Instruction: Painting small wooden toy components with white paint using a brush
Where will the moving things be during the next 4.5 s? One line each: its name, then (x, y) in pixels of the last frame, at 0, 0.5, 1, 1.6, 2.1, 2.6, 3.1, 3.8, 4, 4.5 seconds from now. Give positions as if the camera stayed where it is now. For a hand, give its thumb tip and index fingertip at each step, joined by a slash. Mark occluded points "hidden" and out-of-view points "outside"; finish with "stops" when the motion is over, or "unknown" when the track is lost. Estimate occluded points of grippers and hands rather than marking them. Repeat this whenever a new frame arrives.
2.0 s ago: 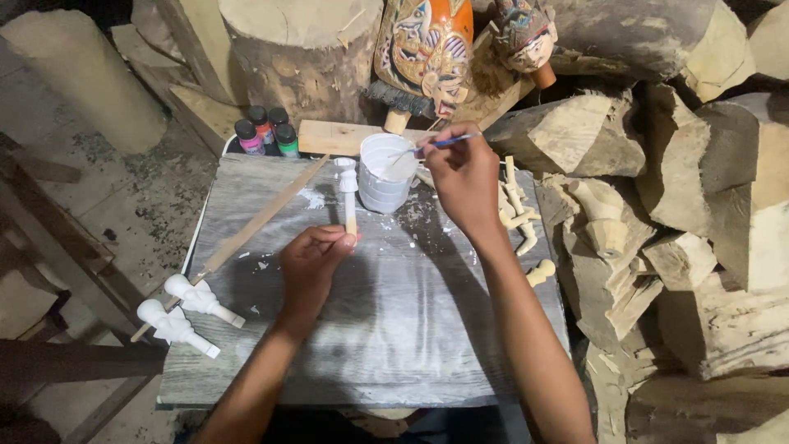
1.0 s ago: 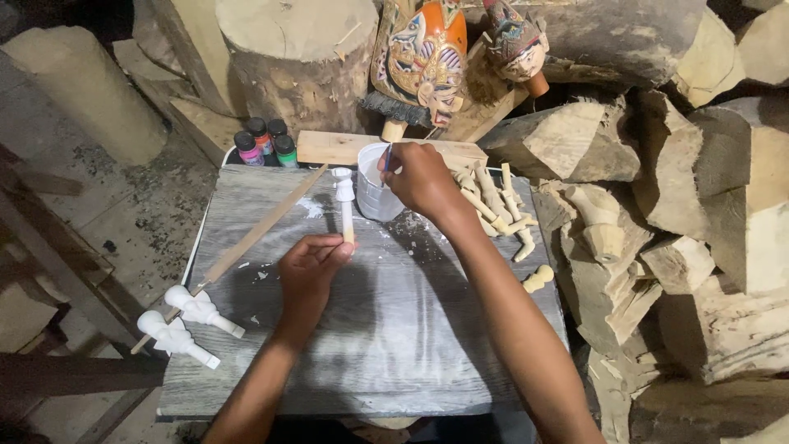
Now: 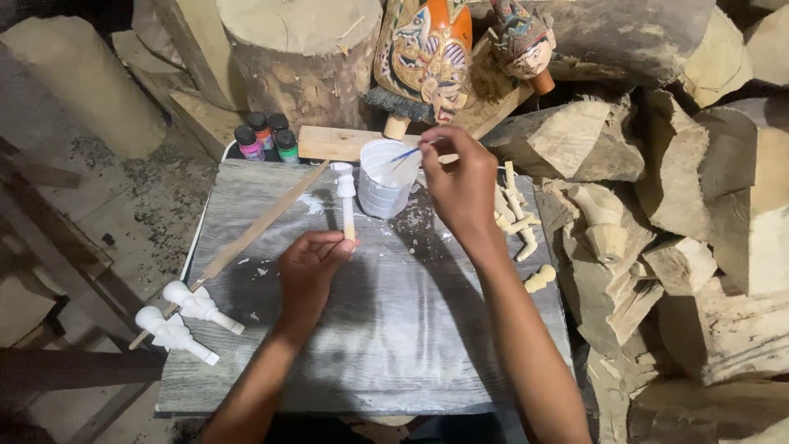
white-painted wooden puppet arm: (346, 202) (349, 200) (348, 201) (349, 201) (352, 202) (356, 204) (366, 209) (370, 212) stops
thin blue paintbrush: (417, 149) (440, 162) (440, 181) (446, 201) (450, 202) (461, 199) (456, 225) (434, 249) stops
left hand: (351, 243)/(342, 238) (353, 243)/(342, 235) (353, 244)/(343, 237) (353, 244)/(344, 236) (355, 243)/(346, 236) (358, 247)/(350, 238) (365, 250)/(357, 240) (365, 256)/(358, 245) stops
right hand: (425, 149)/(423, 137) (460, 162)/(463, 156) (450, 177)/(454, 174) (456, 204)/(462, 195) (459, 207)/(458, 201) (470, 203)/(487, 206) (462, 224)/(480, 229) (434, 252)/(462, 253) stops

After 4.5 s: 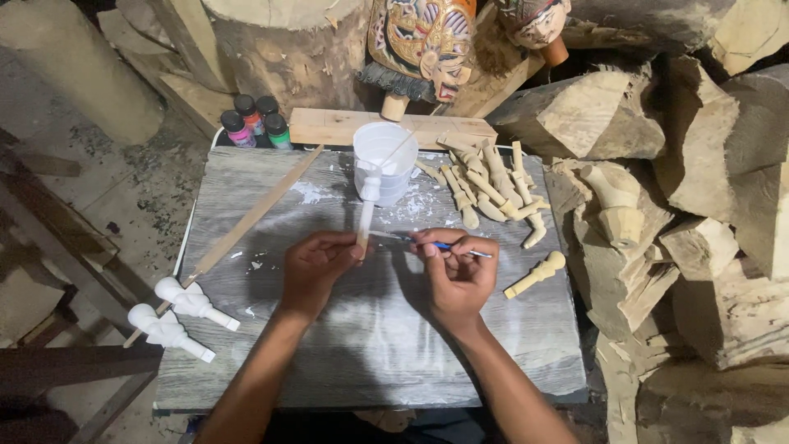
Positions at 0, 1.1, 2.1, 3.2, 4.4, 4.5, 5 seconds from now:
thin blue paintbrush: (433, 244) (432, 253) (432, 252) (438, 246) (426, 262) (428, 257) (437, 256)
right hand: (433, 246)/(461, 251) (433, 255)/(460, 261) (430, 254)/(455, 263) (440, 249)/(462, 258) (423, 263)/(450, 272) (423, 259)/(450, 268) (434, 260)/(459, 273)

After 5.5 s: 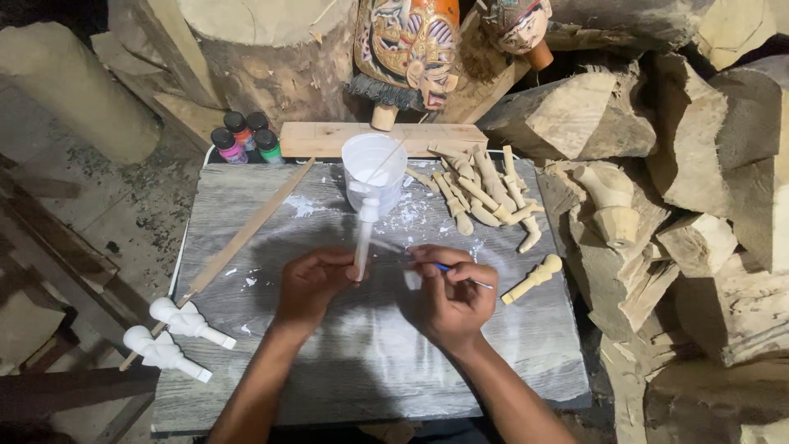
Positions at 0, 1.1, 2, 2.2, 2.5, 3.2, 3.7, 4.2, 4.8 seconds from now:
thin blue paintbrush: (432, 263) (422, 275) (419, 276) (417, 284) (415, 288) (420, 286) (429, 270) (420, 289) (433, 267)
left hand: (358, 270)/(355, 256) (353, 271)/(346, 264) (351, 269)/(344, 263) (349, 269)/(339, 266) (348, 266)/(340, 266) (349, 269)/(339, 266) (358, 275)/(353, 268) (351, 271)/(347, 264) (357, 274)/(356, 265)
right hand: (426, 266)/(450, 279) (415, 277)/(441, 293) (414, 279)/(440, 296) (411, 285)/(437, 299) (409, 288)/(436, 302) (414, 286)/(436, 302) (429, 277)/(440, 290) (413, 290)/(428, 304) (434, 276)/(441, 287)

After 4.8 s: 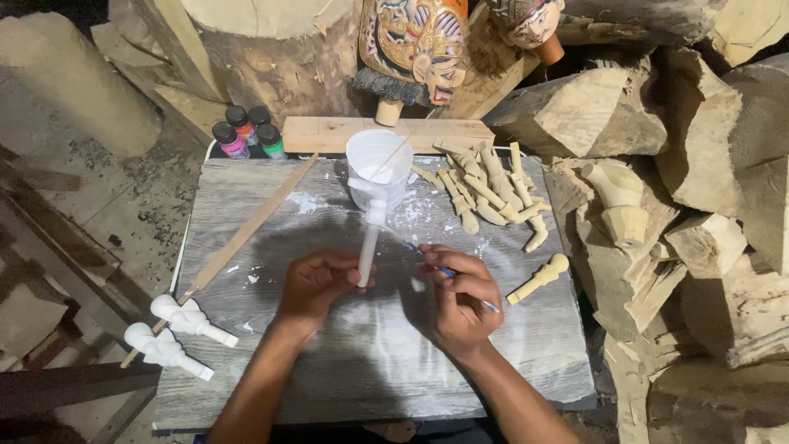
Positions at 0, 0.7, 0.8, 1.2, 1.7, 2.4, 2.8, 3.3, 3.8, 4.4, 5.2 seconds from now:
thin blue paintbrush: (440, 268) (427, 288) (430, 282) (429, 281) (429, 290) (431, 276) (428, 285) (431, 279) (437, 274) (427, 290) (434, 276)
right hand: (441, 277)/(448, 288) (427, 289)/(443, 303) (428, 284)/(445, 298) (426, 285)/(439, 302) (427, 287)/(445, 296) (432, 274)/(450, 281) (429, 281)/(444, 291) (431, 278)/(444, 291) (440, 283)/(445, 294) (422, 292)/(429, 301) (436, 286)/(441, 293)

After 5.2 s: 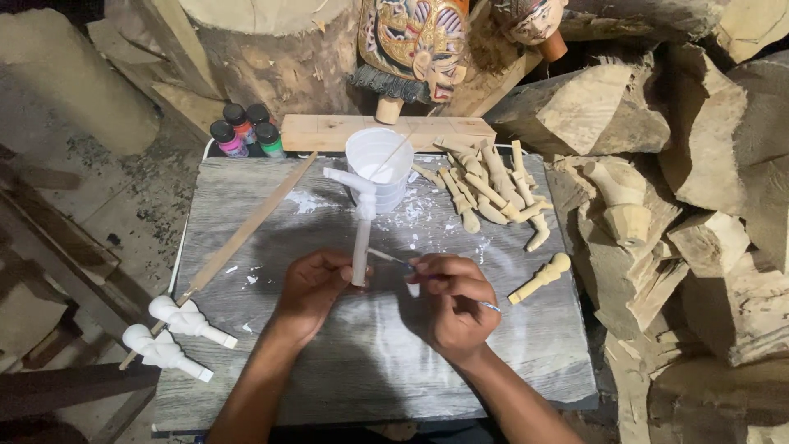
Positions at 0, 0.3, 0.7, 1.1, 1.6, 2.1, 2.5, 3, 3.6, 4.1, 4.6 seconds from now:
thin blue paintbrush: (434, 277) (427, 287) (428, 291) (427, 296) (425, 298) (431, 285) (422, 295) stops
right hand: (436, 288)/(441, 295) (422, 289)/(429, 302) (421, 292)/(426, 303) (422, 295)/(424, 306) (425, 296)/(431, 301) (435, 292)/(437, 297) (426, 301)/(425, 304) stops

